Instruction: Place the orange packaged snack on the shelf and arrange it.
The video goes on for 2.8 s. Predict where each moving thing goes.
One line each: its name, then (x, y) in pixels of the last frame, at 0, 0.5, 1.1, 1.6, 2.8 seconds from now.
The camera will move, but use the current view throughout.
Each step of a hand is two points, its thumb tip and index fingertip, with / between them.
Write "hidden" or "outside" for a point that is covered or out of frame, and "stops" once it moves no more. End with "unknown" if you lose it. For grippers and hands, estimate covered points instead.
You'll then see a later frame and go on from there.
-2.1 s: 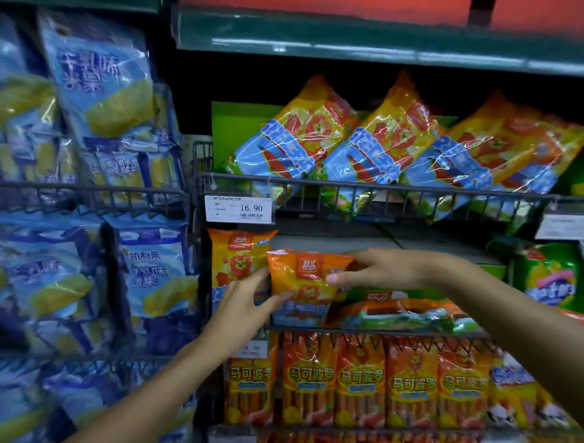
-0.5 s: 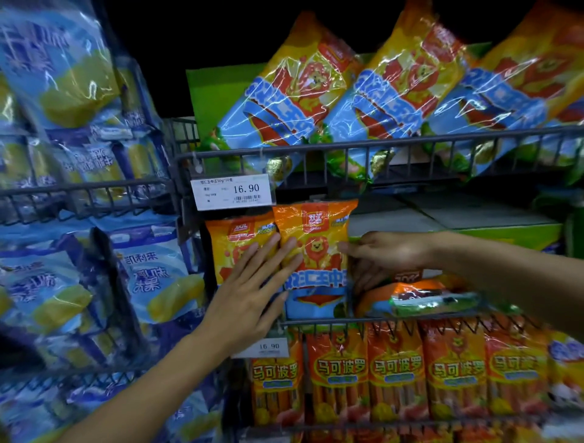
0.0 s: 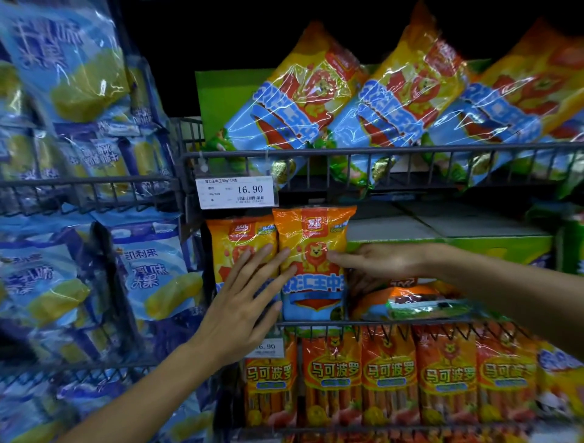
orange lion sausage pack: (313, 265) (311, 261) (316, 263) (350, 287) (350, 287)
orange lion sausage pack: (406, 303) (406, 303) (406, 303) (406, 303) (385, 277)
left hand: (281, 299)/(291, 262) (281, 298)/(288, 261) (281, 297)/(286, 260) (293, 319)/(301, 285) (383, 273)/(374, 224)
right hand: (327, 255)/(334, 282) (328, 264)/(339, 277) (323, 265)/(336, 284) (401, 266)/(402, 292) (420, 251)/(418, 257)

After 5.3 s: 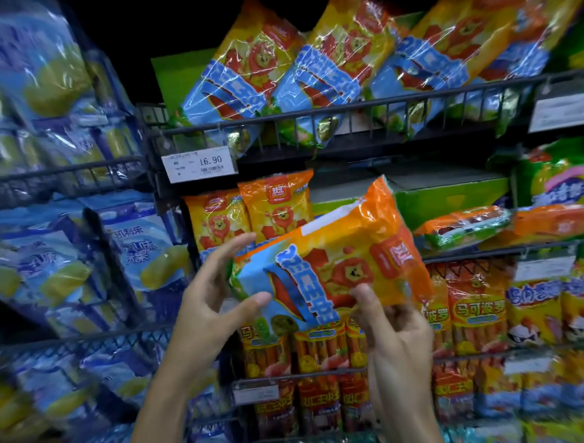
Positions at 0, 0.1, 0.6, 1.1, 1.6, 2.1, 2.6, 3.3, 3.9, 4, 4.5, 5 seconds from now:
orange lion sausage pack: (330, 265) (335, 258) (330, 219) (344, 208) (351, 222) (349, 220) (347, 225) (356, 229) stops
orange lion sausage pack: (463, 227) (463, 227) (463, 227) (463, 227) (463, 227) (463, 227) (463, 227) (463, 227) (463, 227) (463, 227) (556, 194) (516, 154)
left hand: (273, 288)/(256, 238) (277, 292)/(267, 237) (301, 257)/(289, 217) (335, 233)/(318, 218) (339, 239)/(310, 191) (326, 243)/(331, 208) (324, 237)/(329, 200) (327, 249)/(332, 212) (326, 252)/(334, 224) (330, 245)/(334, 224) (456, 246)/(440, 205) (414, 195)/(397, 168)
right hand: (353, 282)/(355, 275) (350, 282)/(358, 272) (347, 246)/(364, 227) (362, 212)/(358, 190) (374, 210)/(378, 211) (372, 197)/(376, 223) (365, 197)/(371, 221) (387, 202)/(401, 223) (493, 243)/(473, 198) (499, 244)/(474, 195) (528, 213)/(459, 198) (531, 164)/(473, 145)

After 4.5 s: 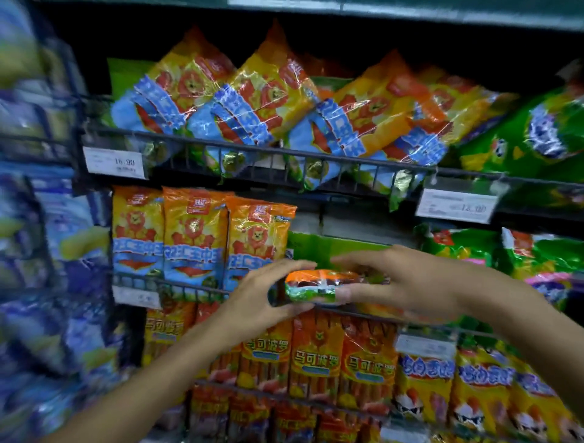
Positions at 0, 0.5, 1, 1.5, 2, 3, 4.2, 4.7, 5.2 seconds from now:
orange lion sausage pack: (319, 285) (295, 242) (249, 197) (274, 209) (285, 230) (322, 245) (318, 256) (311, 258) (309, 251)
left hand: (314, 302)/(317, 260) (272, 245)/(265, 216) (187, 201)/(183, 201) (157, 176)/(161, 147) (253, 251)/(268, 221) (309, 262)/(306, 225) (286, 265)/(298, 233) (282, 259)/(292, 224) (321, 291)/(336, 252)
right hand: (339, 293)/(325, 259) (355, 249)/(338, 214) (301, 213)/(299, 196) (299, 190)/(301, 184) (301, 206)/(296, 174) (343, 251)/(349, 240) (335, 239)/(333, 263) (329, 236)/(329, 258) (408, 258)/(392, 265)

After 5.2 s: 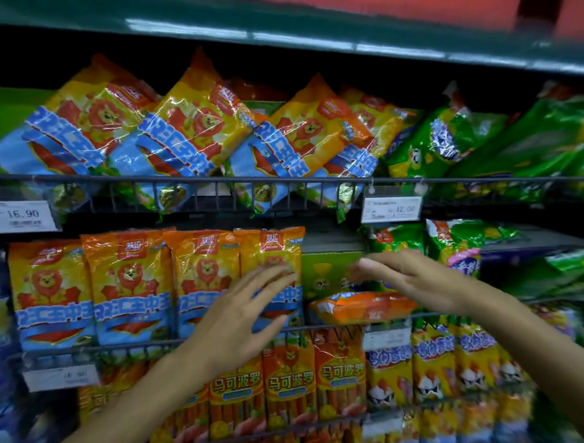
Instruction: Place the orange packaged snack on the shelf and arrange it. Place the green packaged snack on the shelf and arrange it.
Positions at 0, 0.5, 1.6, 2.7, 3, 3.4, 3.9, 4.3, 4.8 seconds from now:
orange lion sausage pack: (362, 308) (368, 307) (351, 272) (332, 275) (332, 274) (331, 274) (325, 275) stops
green corn sausage pack: (398, 247) (398, 247) (398, 247) (398, 247) (398, 247) (398, 247) (398, 247) (405, 270) (395, 267)
left hand: (289, 314)/(297, 271) (360, 326)/(358, 288) (350, 288)/(328, 253) (315, 307)/(317, 265) (312, 310)/(315, 270) (312, 313)/(316, 270) (361, 297)/(355, 273) (375, 300)/(380, 271) (381, 300)/(378, 261)
right hand: (364, 265)/(349, 272) (395, 322)/(388, 283) (360, 299)/(362, 279) (332, 299)/(363, 261) (327, 299)/(360, 261) (327, 301)/(363, 263) (433, 320)/(441, 278) (419, 298)/(431, 259) (408, 284)/(414, 259)

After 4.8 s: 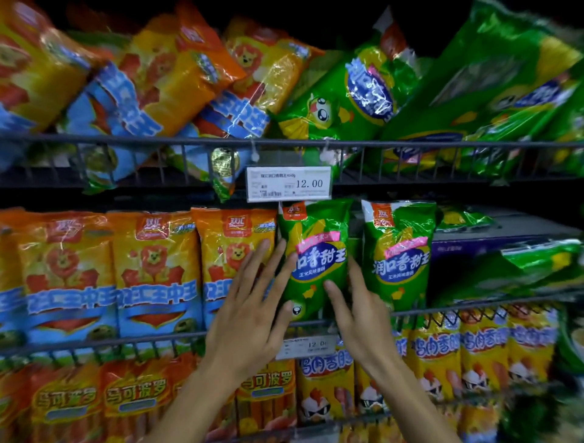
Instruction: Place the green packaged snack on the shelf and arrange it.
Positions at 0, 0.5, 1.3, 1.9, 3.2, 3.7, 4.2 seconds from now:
green corn sausage pack: (399, 256) (399, 256) (399, 256) (403, 255) (383, 258) (387, 253) (387, 253)
green corn sausage pack: (516, 271) (516, 271) (516, 271) (516, 271) (516, 271) (516, 271) (500, 272)
left hand: (294, 300)/(291, 253) (296, 303)/(299, 258) (315, 305)/(323, 274) (411, 303)/(387, 245) (364, 294)/(364, 257) (373, 300)/(370, 254) (539, 301)/(507, 247)
right hand: (327, 282)/(346, 250) (322, 291)/(343, 251) (406, 310)/(424, 264) (424, 288)/(450, 243) (407, 283)/(395, 262) (434, 314)/(431, 276) (547, 331)/(566, 287)

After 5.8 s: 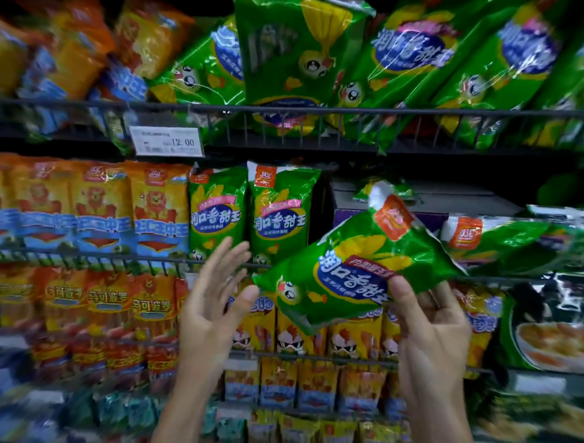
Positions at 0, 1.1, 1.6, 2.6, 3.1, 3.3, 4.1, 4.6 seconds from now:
green corn sausage pack: (360, 265) (361, 206) (348, 221) (343, 220) (339, 219) (339, 220) (348, 223) (348, 223)
green corn sausage pack: (497, 245) (497, 245) (497, 245) (497, 245) (497, 245) (497, 245) (497, 245) (462, 234)
left hand: (253, 280)/(236, 237) (342, 227)/(321, 184) (325, 236)/(328, 203) (314, 245)/(324, 212) (314, 248)/(323, 212) (316, 251)/(324, 213) (452, 283)/(452, 223) (443, 256)/(418, 221)
right hand: (397, 289)/(398, 282) (363, 227)/(371, 211) (351, 235)/(359, 227) (348, 229)/(362, 229) (342, 235)/(374, 203) (340, 240)/(371, 205) (472, 288)/(515, 251) (463, 264)/(479, 228)

